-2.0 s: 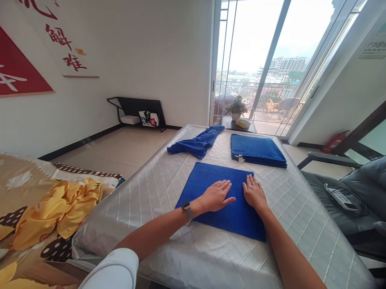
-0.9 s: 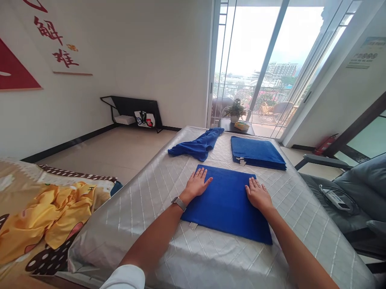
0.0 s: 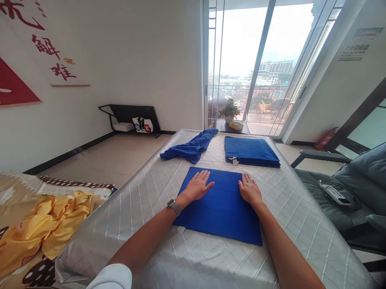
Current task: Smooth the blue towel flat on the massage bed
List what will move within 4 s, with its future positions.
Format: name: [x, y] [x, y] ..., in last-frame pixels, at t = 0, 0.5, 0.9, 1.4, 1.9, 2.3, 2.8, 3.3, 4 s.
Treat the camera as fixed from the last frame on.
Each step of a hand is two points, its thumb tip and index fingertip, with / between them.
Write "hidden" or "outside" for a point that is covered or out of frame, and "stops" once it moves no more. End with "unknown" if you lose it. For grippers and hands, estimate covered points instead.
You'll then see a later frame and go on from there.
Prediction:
left hand: [214, 183]/[210, 173] [248, 184]/[244, 175] [210, 174]/[207, 168] [201, 173]/[196, 167] [206, 174]/[200, 165] [246, 187]/[242, 177] [208, 178]/[203, 170] [202, 177]/[196, 169] [204, 177]/[196, 167]

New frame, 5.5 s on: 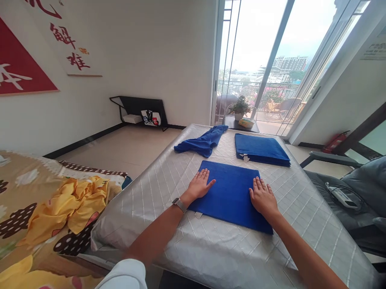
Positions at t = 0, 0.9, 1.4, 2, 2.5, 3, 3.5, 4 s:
left hand: [214, 181]/[209, 171] [264, 204]/[259, 188] [234, 196]/[231, 182] unknown
right hand: [251, 190]/[254, 180] [253, 200]/[252, 188] [250, 198]/[253, 187] [252, 205]/[255, 193] [252, 219]/[257, 206] [253, 220]/[256, 206] [253, 220]/[257, 206] [252, 200]/[254, 189]

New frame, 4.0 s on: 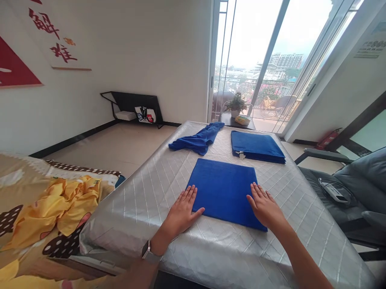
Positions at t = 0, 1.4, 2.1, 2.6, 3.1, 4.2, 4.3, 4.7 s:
right hand: [248, 197]/[250, 186] [246, 187]/[248, 178] [246, 175]/[249, 168] [246, 174]/[249, 168] [247, 178]/[248, 169] [246, 173]/[249, 167] stops

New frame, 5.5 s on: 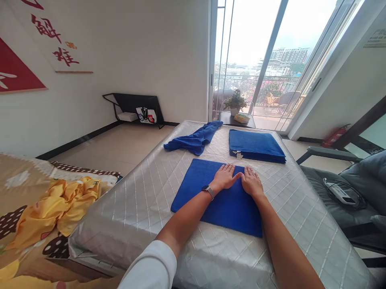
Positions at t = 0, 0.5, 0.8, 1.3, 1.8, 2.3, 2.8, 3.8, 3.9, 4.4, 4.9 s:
left hand: [240, 174]/[235, 166] [206, 167]/[200, 159] [207, 167]/[200, 159] [207, 166]/[200, 159] [209, 167]/[203, 160] [243, 187]/[240, 176] [202, 176]/[197, 167] [247, 204]/[244, 186] [251, 205]/[247, 187] [201, 193]/[198, 179] [201, 194]/[198, 179]

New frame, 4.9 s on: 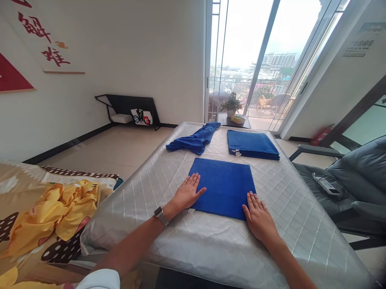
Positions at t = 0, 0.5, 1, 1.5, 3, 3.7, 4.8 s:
left hand: [206, 189]/[201, 176] [250, 213]/[248, 194] [201, 202]/[199, 186] [201, 204]/[198, 185] [215, 180]/[211, 170] [206, 177]/[201, 167] [229, 179]/[224, 168]
right hand: [244, 205]/[247, 193] [244, 208]/[247, 195] [244, 207]/[247, 195] [245, 207]/[247, 194] [243, 186]/[245, 177] [241, 175]/[244, 168] [241, 171]/[243, 165]

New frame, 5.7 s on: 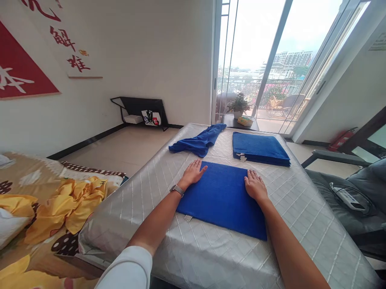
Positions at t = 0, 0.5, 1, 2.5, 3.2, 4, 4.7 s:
left hand: [208, 167]/[203, 160] [208, 168]/[201, 160] [208, 167]/[201, 160] [206, 178]/[201, 168] [240, 201]/[237, 185] [206, 186]/[202, 175] [225, 203]/[222, 185]
right hand: [246, 177]/[248, 171] [247, 177]/[249, 170] [247, 184]/[250, 176] [247, 185]/[250, 176] [246, 196]/[249, 186] [246, 196]/[250, 185] [248, 220]/[252, 205]

